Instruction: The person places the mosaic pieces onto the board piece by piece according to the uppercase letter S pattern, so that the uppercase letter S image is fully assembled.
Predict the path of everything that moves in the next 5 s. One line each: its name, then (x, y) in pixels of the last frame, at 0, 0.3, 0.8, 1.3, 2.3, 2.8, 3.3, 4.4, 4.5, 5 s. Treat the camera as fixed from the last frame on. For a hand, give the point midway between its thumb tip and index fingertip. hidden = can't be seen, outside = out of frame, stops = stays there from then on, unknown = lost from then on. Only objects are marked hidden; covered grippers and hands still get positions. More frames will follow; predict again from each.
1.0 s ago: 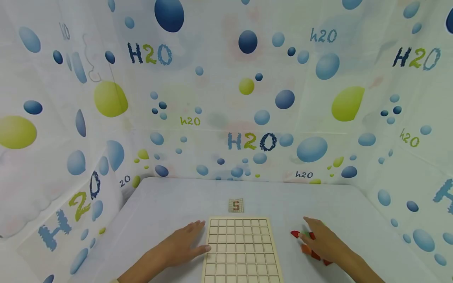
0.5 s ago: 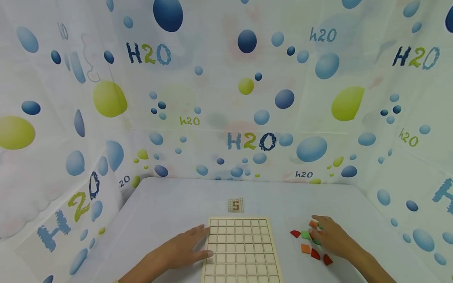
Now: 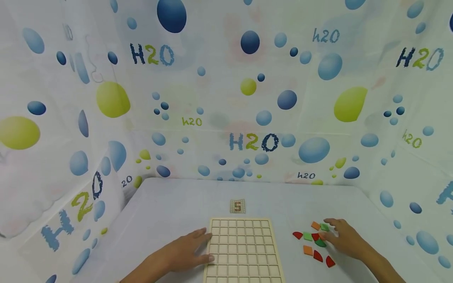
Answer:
red quarter-circle mosaic piece: hidden hidden (338, 244) (337, 243) (336, 243) (336, 239) (315, 229) (261, 227) (259, 228) (253, 231)
right hand: (315, 228) (320, 233) (328, 245) (329, 246) (328, 246) (326, 242) (307, 231) (253, 231) (251, 231) (245, 234)

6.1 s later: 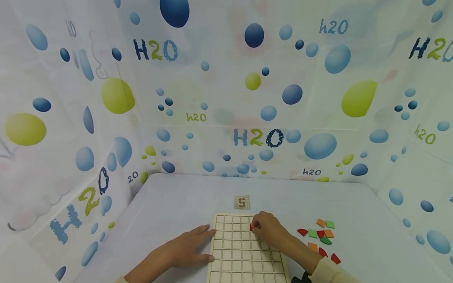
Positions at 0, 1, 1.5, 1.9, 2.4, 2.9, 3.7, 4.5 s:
orange square mosaic piece: (321, 223) (321, 223) (321, 223) (321, 221) (321, 223) (320, 223) (304, 218) (263, 221)
right hand: (247, 230) (287, 216) (311, 216) (311, 222) (315, 225) (314, 225) (298, 219) (256, 222)

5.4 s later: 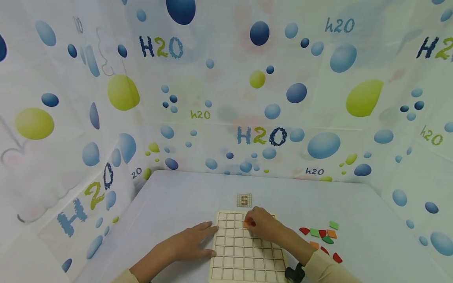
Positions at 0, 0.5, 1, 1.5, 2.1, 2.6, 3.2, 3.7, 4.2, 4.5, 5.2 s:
red quarter-circle mosaic piece: (304, 230) (304, 230) (304, 230) (304, 230) (304, 229) (304, 228) (296, 224) (276, 220) (255, 218) (246, 220) (239, 224)
right hand: (241, 226) (242, 227) (247, 226) (281, 220) (297, 231) (297, 231) (289, 226) (270, 223) (249, 220) (240, 222) (232, 227)

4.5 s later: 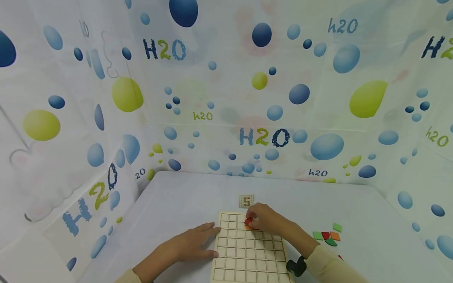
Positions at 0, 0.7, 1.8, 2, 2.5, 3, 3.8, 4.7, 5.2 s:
red quarter-circle mosaic piece: (248, 221) (241, 225) stops
right hand: (242, 223) (235, 228) (236, 228) (237, 228) (262, 216) (307, 211) (327, 223) stops

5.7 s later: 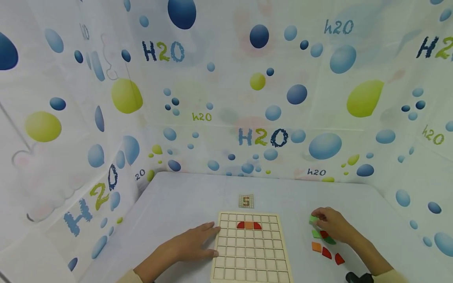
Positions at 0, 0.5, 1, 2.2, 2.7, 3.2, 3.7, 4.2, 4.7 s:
light green square mosaic piece: (314, 219) (281, 219) (256, 224) (240, 233) stops
right hand: (307, 219) (276, 220) (250, 225) (233, 236) (233, 237) (234, 237) (250, 228) (294, 220) (326, 228)

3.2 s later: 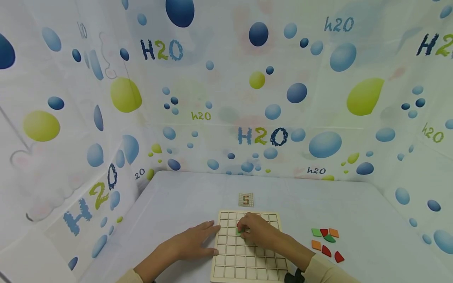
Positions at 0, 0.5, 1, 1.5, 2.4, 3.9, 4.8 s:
right hand: (233, 236) (250, 227) (293, 219) (325, 226) (326, 232) (319, 236) (318, 242)

